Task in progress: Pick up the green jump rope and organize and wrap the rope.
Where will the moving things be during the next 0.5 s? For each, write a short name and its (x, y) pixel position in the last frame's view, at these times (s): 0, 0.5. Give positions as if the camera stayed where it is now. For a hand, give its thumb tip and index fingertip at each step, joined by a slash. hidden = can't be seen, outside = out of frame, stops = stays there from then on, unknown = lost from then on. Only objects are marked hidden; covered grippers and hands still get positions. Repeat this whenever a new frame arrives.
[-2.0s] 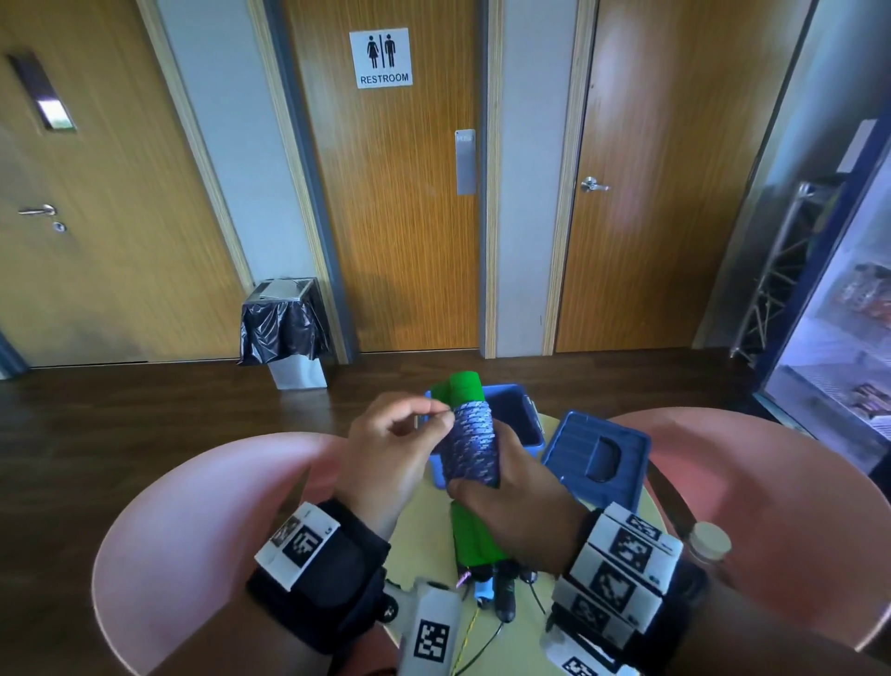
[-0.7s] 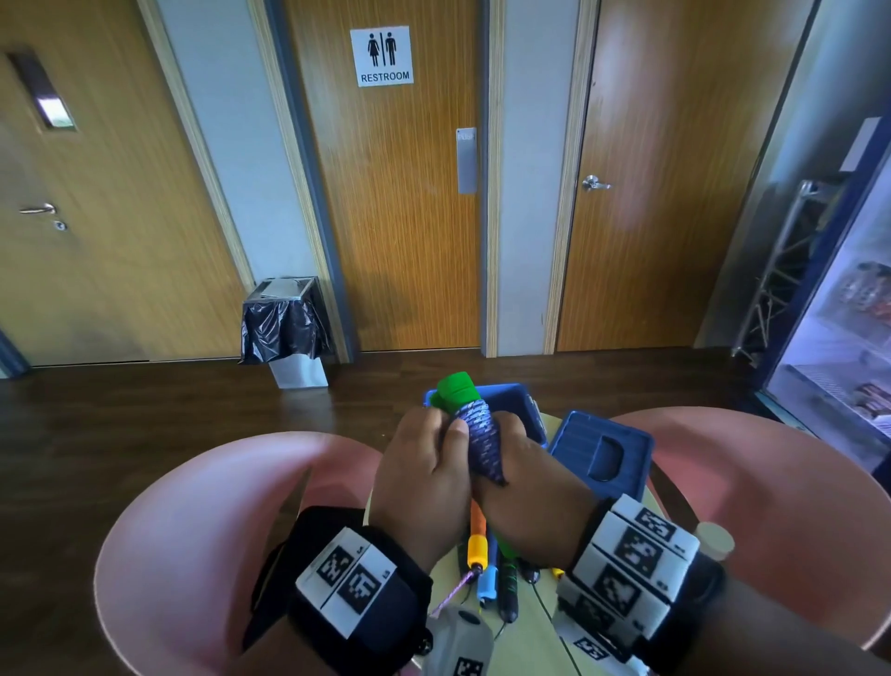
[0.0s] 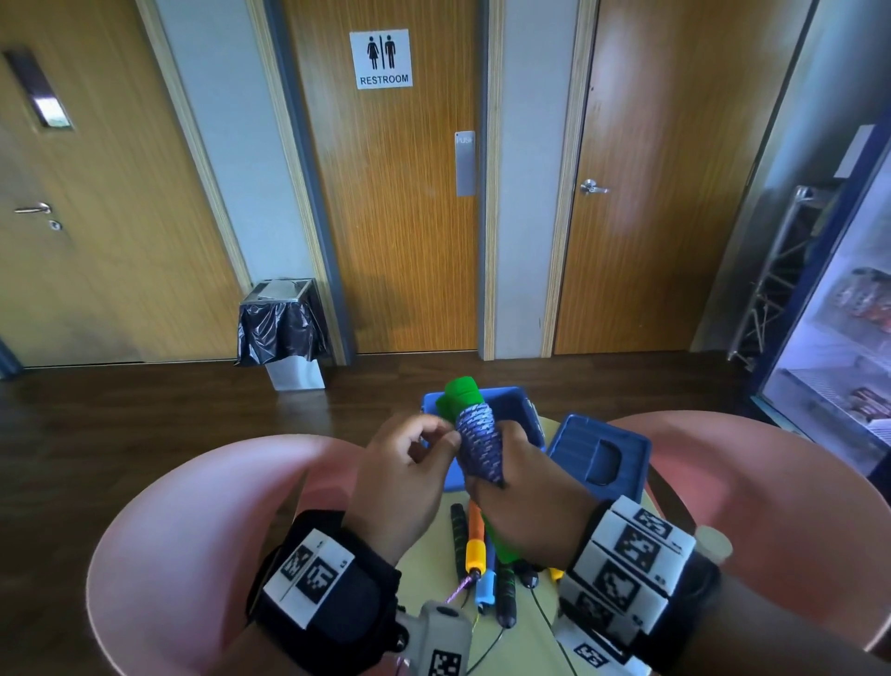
left hand: (454, 433)/(457, 439) (466, 447)/(482, 455)

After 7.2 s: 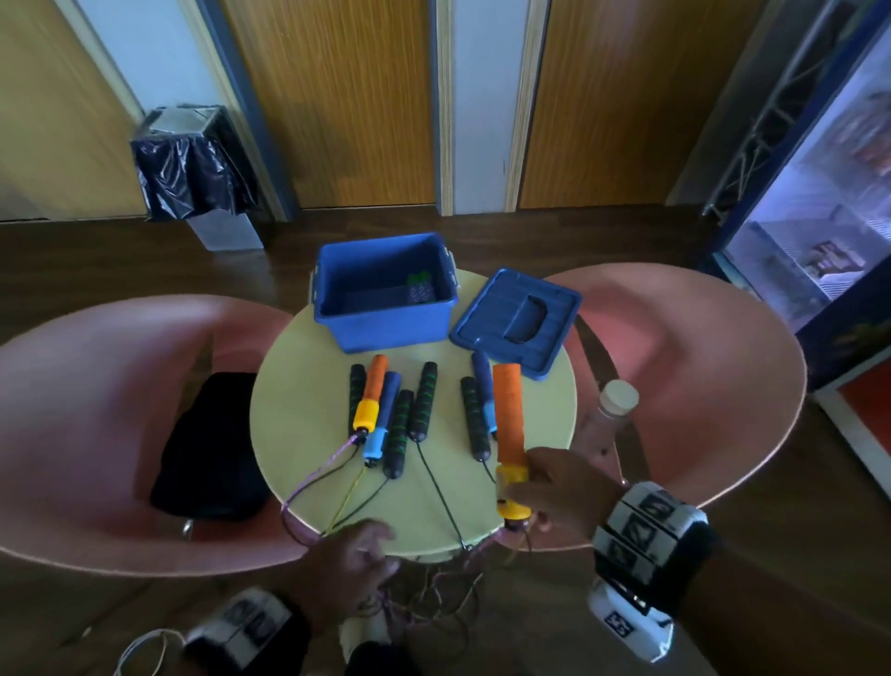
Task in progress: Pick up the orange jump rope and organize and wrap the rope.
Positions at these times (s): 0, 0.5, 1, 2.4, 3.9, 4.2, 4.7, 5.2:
orange jump rope with pink cord: hidden (745, 403) (549, 494) (488, 507) (606, 287) (501, 440) (424, 444) (495, 365)

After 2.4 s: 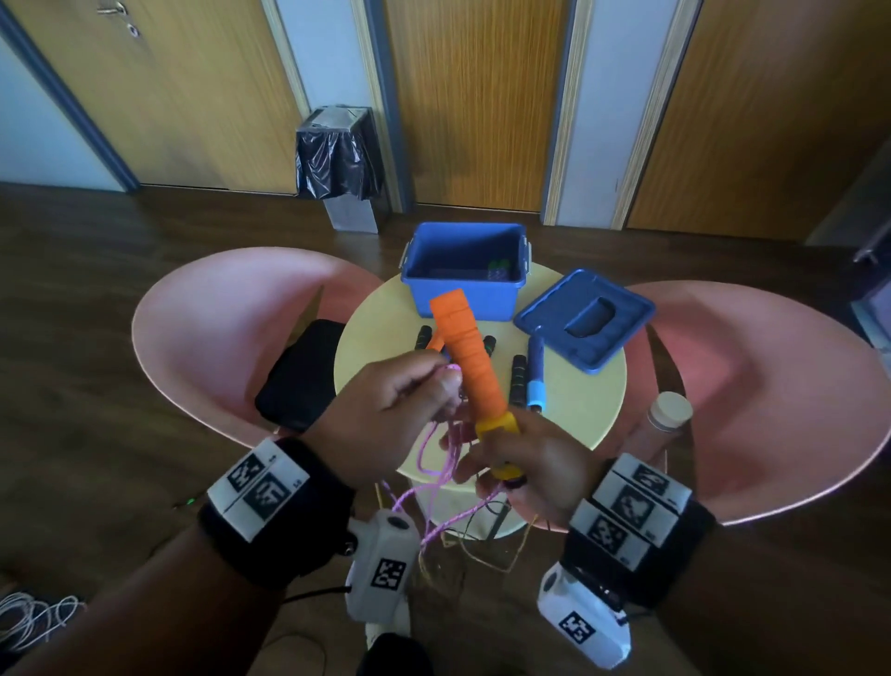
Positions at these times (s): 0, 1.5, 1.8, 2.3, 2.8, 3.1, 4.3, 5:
orange jump rope with pink cord: (480, 390) (621, 252) (510, 363) (451, 353) (522, 310) (442, 388) (461, 435) (432, 528)
left hand: (453, 375)/(451, 412) (453, 487)/(446, 514) (446, 427)/(445, 449) (370, 435)/(393, 435) (390, 496)/(392, 506) (369, 477)/(374, 490) (394, 493)/(382, 471) (383, 480)/(379, 477)
right hand: (470, 459)/(453, 434) (563, 335)/(552, 319) (496, 427)/(487, 414) (432, 423)/(429, 417) (461, 382)/(462, 374) (427, 446)/(427, 437) (408, 470)/(413, 468) (436, 579)/(451, 570)

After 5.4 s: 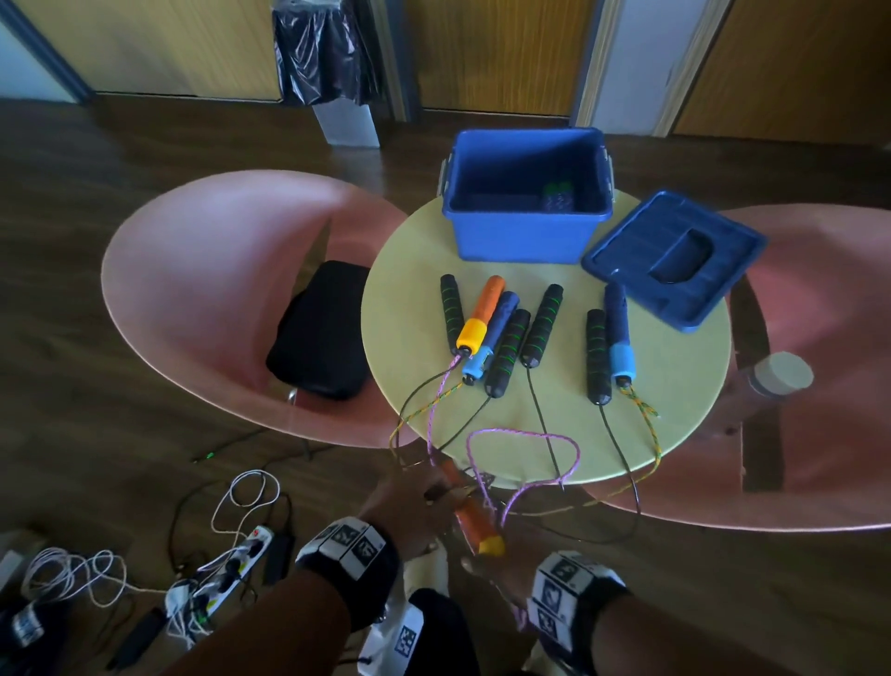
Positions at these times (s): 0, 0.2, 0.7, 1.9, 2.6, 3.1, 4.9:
orange jump rope with pink cord: (473, 518) (467, 513) (453, 468) outside outside outside (529, 530)
left hand: (458, 493)/(451, 502) (432, 470)/(431, 453) (464, 459)/(448, 437) (377, 375)/(371, 406) (386, 453)/(398, 467) (455, 356)/(479, 363) unknown
right hand: (467, 566)/(476, 551) (457, 561)/(467, 551) (458, 538)/(477, 505) (862, 151)/(819, 105) outside outside (532, 580)/(546, 563)

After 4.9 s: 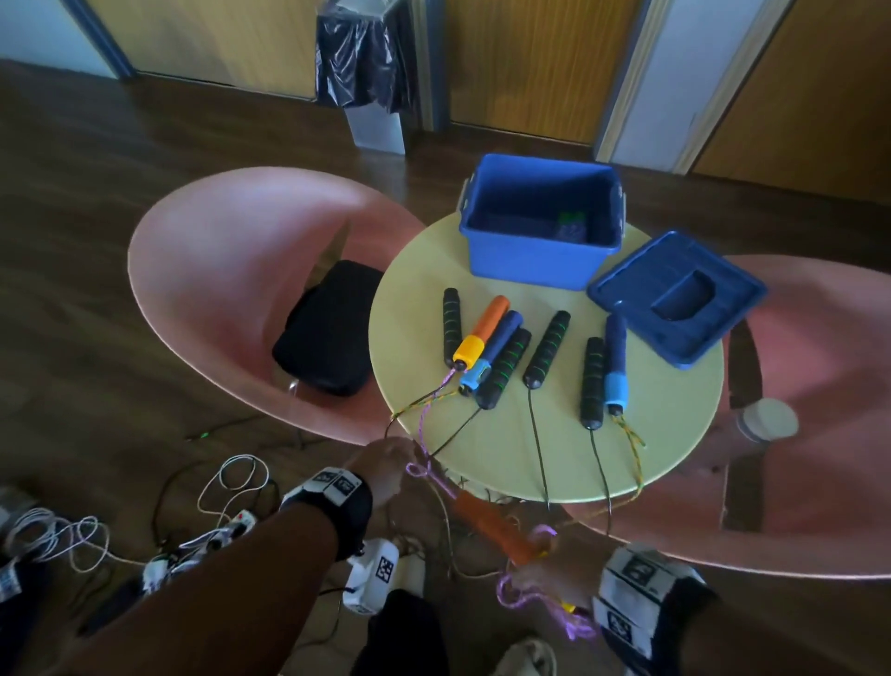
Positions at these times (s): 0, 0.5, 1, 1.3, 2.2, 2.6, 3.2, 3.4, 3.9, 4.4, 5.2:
orange jump rope with pink cord: (508, 541) (452, 499) (444, 483) (429, 478) (593, 256) (623, 307) outside (596, 349) (539, 400) (730, 288) (671, 396)
right hand: (506, 588)/(521, 574) (443, 530)/(463, 529) (433, 499)/(452, 493) (421, 497)/(460, 489) (545, 247)/(525, 264) (619, 376)/(612, 327) outside (523, 404)/(532, 382) (482, 464)/(510, 465) (681, 276)/(707, 322) (556, 407)/(565, 407)

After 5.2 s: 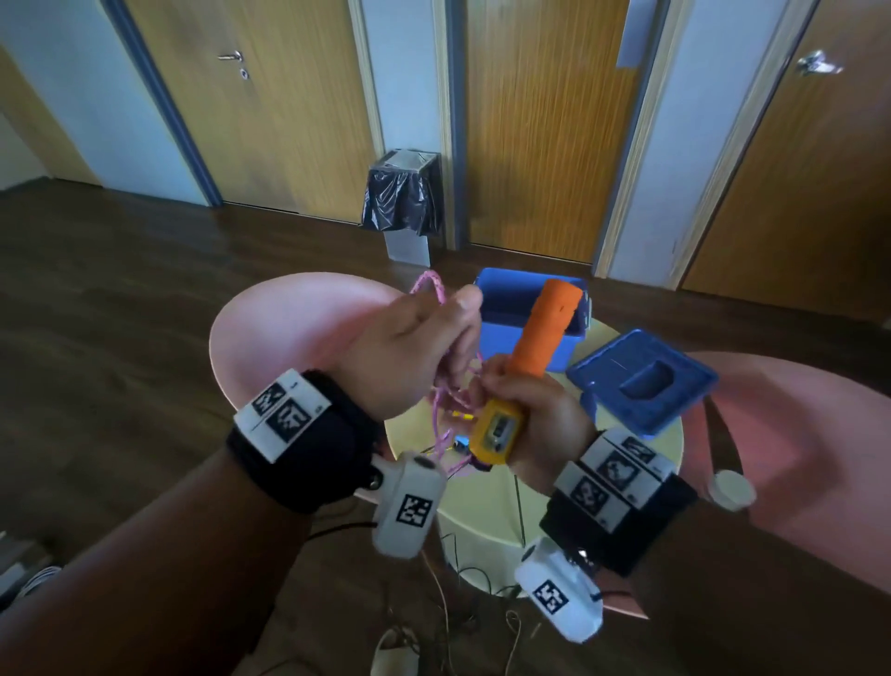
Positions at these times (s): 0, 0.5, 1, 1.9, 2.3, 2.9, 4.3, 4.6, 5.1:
orange jump rope with pink cord: (523, 374) (600, 299) (670, 246) (501, 370) (519, 381) (542, 430) stops
black jump rope with green-striped handles: (451, 388) (451, 388) (451, 388) (451, 388) (451, 388) (451, 388) (445, 373) (423, 368) (471, 409)
left hand: (464, 284)/(451, 351) (492, 457)/(504, 431) (409, 470)/(407, 490) (458, 345)/(454, 369) (465, 340)/(456, 365) (456, 391)/(448, 375) (447, 392)/(438, 394) (430, 382)/(421, 379) (468, 435)/(456, 422)
right hand: (476, 387)/(484, 390) (554, 289)/(568, 298) (619, 219)/(629, 236) (470, 385)/(473, 377) (482, 384)/(496, 384) (500, 402)/(510, 401) (513, 426)/(522, 431) stops

